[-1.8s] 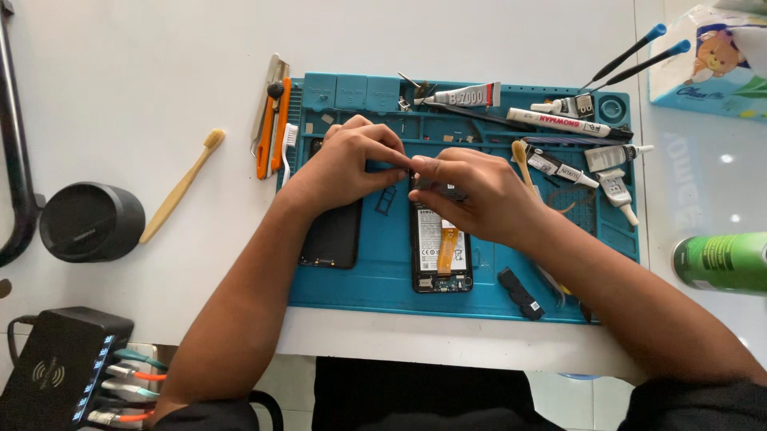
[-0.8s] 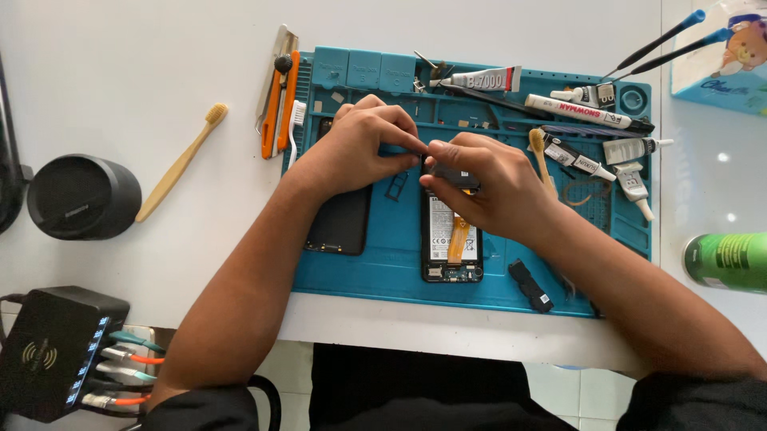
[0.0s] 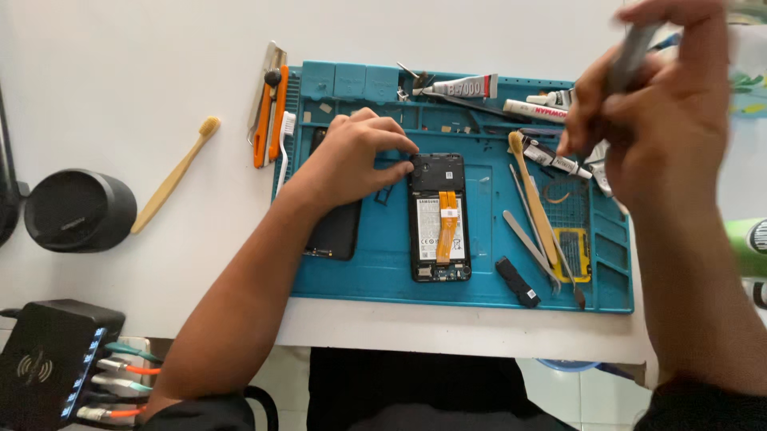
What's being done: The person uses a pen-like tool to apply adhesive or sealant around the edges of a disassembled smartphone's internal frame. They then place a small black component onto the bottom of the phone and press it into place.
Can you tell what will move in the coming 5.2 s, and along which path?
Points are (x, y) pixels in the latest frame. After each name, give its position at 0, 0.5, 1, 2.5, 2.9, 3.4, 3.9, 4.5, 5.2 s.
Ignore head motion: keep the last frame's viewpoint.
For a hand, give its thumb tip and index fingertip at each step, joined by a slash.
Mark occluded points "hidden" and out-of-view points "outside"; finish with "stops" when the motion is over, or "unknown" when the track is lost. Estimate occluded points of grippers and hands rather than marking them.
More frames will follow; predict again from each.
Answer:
gray pen-like precision screwdriver: (628, 62) (481, 143) (484, 140) (477, 147) (483, 148) (495, 166) (499, 172) (491, 179) (536, 164)
left hand: (410, 170)/(416, 154) (427, 179)/(428, 155) (423, 178)/(427, 159) (394, 156)/(418, 148) (405, 168)/(420, 153) (399, 182)/(402, 168) (405, 179)/(403, 175) (406, 168)/(409, 165) (379, 124)/(383, 100)
right hand: (603, 121)/(632, 21) (463, 169)/(461, 157) (466, 160)/(460, 154) (455, 173)/(459, 153) (461, 172)/(463, 143) (477, 187)/(471, 165) (476, 192)/(464, 157) (478, 190)/(463, 159) (535, 185)/(538, 151)

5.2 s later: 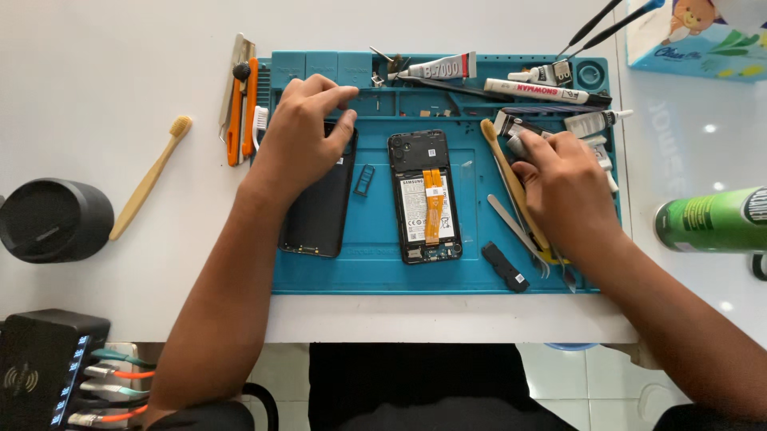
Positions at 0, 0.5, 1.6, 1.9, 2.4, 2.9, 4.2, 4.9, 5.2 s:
gray pen-like precision screwdriver: (518, 145) (527, 176) stops
small black speaker cover plate: (505, 267) (505, 267) (492, 209) (473, 127) (432, 149) (449, 172) (429, 253) stops
left hand: (353, 113)/(356, 87) (335, 98)/(338, 84) (335, 102)/(341, 91) (356, 133)/(363, 122) (405, 170)/(414, 138) (424, 181)/(428, 156) (403, 264)/(412, 249) (406, 263)/(413, 246) (403, 264)/(416, 256)
right hand: (521, 166)/(523, 130) (541, 222)/(545, 199) (511, 218)/(505, 207) (494, 137)/(487, 126) (462, 150)/(455, 137) (473, 193)/(474, 166) (460, 253)/(452, 254) (465, 251)/(454, 253) (466, 250)/(452, 254)

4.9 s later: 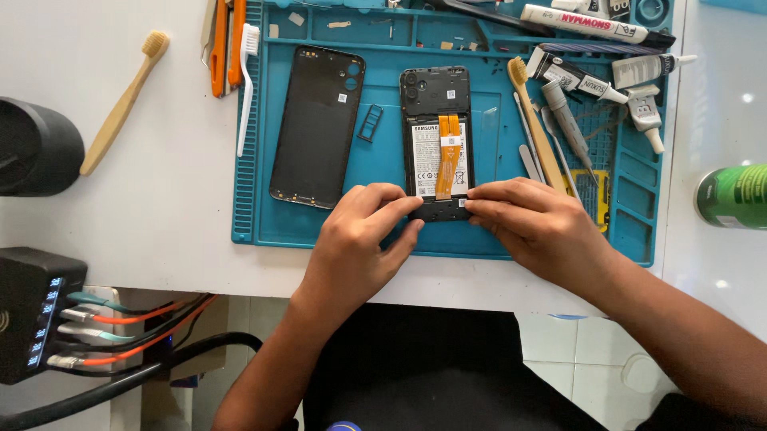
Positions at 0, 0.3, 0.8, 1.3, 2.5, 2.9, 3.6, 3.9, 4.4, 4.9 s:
left hand: (414, 220)/(423, 202) (411, 221)/(426, 213) (411, 218)/(424, 210) (412, 221)/(414, 203) (420, 223)/(439, 215) (426, 226)/(443, 211) (430, 224)/(453, 206) (436, 224)/(453, 206) (418, 225)/(429, 212) (430, 227)/(448, 208)
right hand: (481, 210)/(469, 211) (483, 209)/(467, 212) (480, 216)/(471, 205) (479, 219)/(471, 200) (483, 217)/(470, 219) (506, 198)/(491, 183) (483, 227)/(472, 210) (479, 225)/(469, 210) (473, 234)/(461, 215) (477, 225)/(465, 208)

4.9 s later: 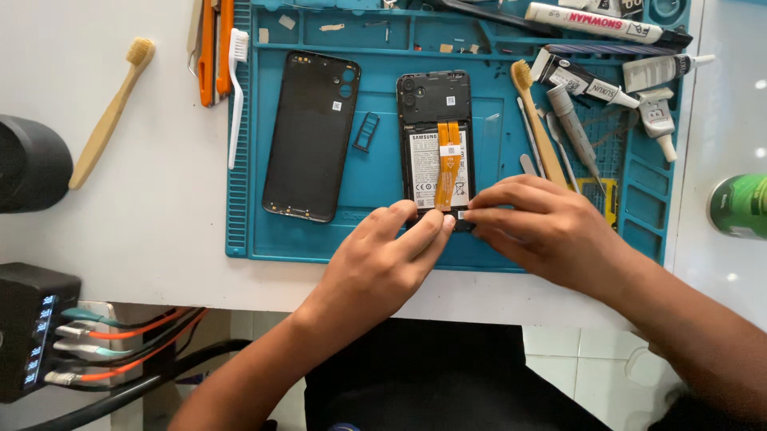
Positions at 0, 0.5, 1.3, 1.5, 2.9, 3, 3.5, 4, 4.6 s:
left hand: (428, 237)/(447, 218) (436, 232)/(458, 216) (429, 233)/(444, 222) (408, 235)/(415, 225) (413, 232)/(415, 226) (416, 229)/(409, 230) (420, 235)/(417, 212) (414, 227)/(418, 212) (414, 226)/(420, 214)
right hand: (478, 235)/(465, 218) (492, 236)/(478, 219) (485, 237)/(474, 223) (480, 237)/(476, 226) (473, 227)/(438, 222) (468, 232)/(437, 223) (465, 234)/(466, 208) stops

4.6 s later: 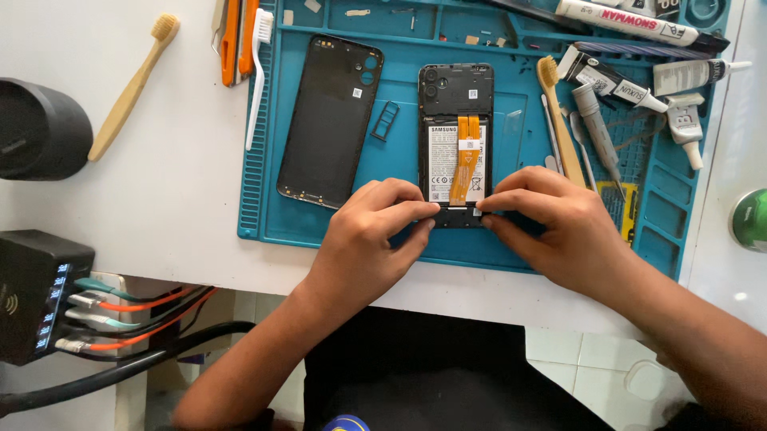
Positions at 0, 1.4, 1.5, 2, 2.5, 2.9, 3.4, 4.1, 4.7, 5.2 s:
left hand: (428, 219)/(436, 207) (446, 228)/(466, 212) (436, 227)/(466, 210) (441, 235)/(467, 209) (435, 270)/(427, 223) (444, 267)/(442, 220) (429, 232)/(434, 220) (444, 246)/(457, 218) (451, 251)/(466, 221) (452, 249)/(467, 219)
right hand: (490, 224)/(482, 206) (479, 232)/(476, 218) (501, 230)/(488, 207) (487, 238)/(481, 220) (486, 240)/(477, 222) (486, 241)/(478, 223) (487, 232)/(463, 222) (495, 235)/(478, 223) (495, 234)/(490, 219) (534, 209)/(524, 198)

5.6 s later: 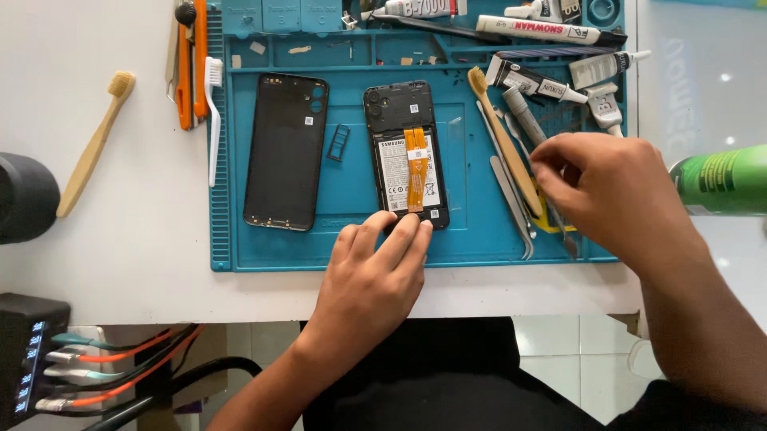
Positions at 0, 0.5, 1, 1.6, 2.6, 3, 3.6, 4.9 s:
gray pen-like precision screwdriver: (527, 122) (527, 122) (530, 124) (596, 42) (495, 67) (499, 64) (481, 161) (481, 169)
left hand: (416, 253)/(425, 227) (417, 254)/(425, 228) (419, 252)/(424, 228) (383, 134)/(389, 95) (381, 148)/(386, 74) (379, 149)/(384, 77) (383, 164)/(390, 84) (436, 219)/(440, 99)
right hand: (537, 170)/(531, 168) (583, 144)/(584, 147) (531, 154)/(537, 121) (568, 63)/(592, 15) (477, 107)/(505, 30) (481, 106)/(512, 30) (472, 191)/(512, 123) (472, 200)/(513, 141)

